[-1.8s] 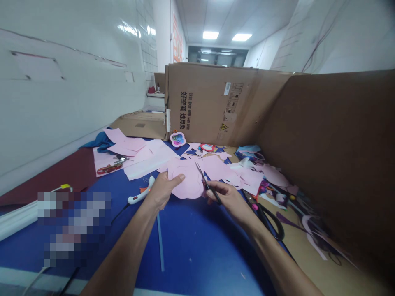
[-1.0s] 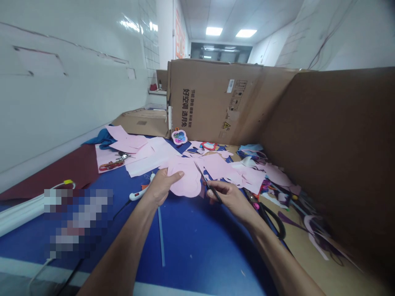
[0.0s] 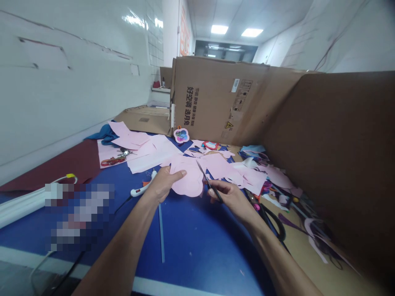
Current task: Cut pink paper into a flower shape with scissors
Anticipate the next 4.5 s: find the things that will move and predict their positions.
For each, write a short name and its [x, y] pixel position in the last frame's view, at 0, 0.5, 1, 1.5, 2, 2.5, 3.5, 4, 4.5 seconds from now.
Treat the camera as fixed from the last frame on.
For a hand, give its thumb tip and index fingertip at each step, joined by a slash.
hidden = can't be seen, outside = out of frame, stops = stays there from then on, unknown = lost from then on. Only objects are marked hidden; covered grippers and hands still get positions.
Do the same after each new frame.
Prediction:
pink flower-shaped paper: [187, 177] [186, 176] [188, 178] [187, 177] [187, 178] [187, 178] [190, 166] stops

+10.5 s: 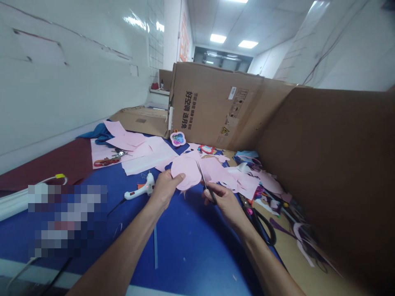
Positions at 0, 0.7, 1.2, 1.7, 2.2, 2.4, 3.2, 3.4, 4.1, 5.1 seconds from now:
left hand: [187, 174]/[186, 169] [187, 175]/[187, 171] [187, 175]/[187, 171] [186, 175]/[187, 170] [185, 175]/[185, 169] [187, 176]/[187, 172] [185, 177]/[186, 174] [184, 177]/[186, 175] [186, 178]/[187, 177] [186, 181]/[186, 178]

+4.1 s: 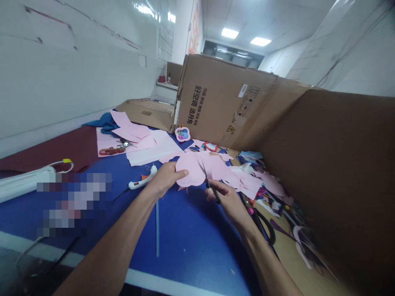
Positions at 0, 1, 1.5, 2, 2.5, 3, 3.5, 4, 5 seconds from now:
left hand: [191, 173]/[191, 172] [191, 175]/[191, 172] [192, 174]/[191, 174] [193, 174]/[193, 173] [197, 174]/[197, 172] [201, 174]/[199, 169] [201, 174]/[199, 170] [199, 174]/[198, 173] [200, 173]/[199, 169]

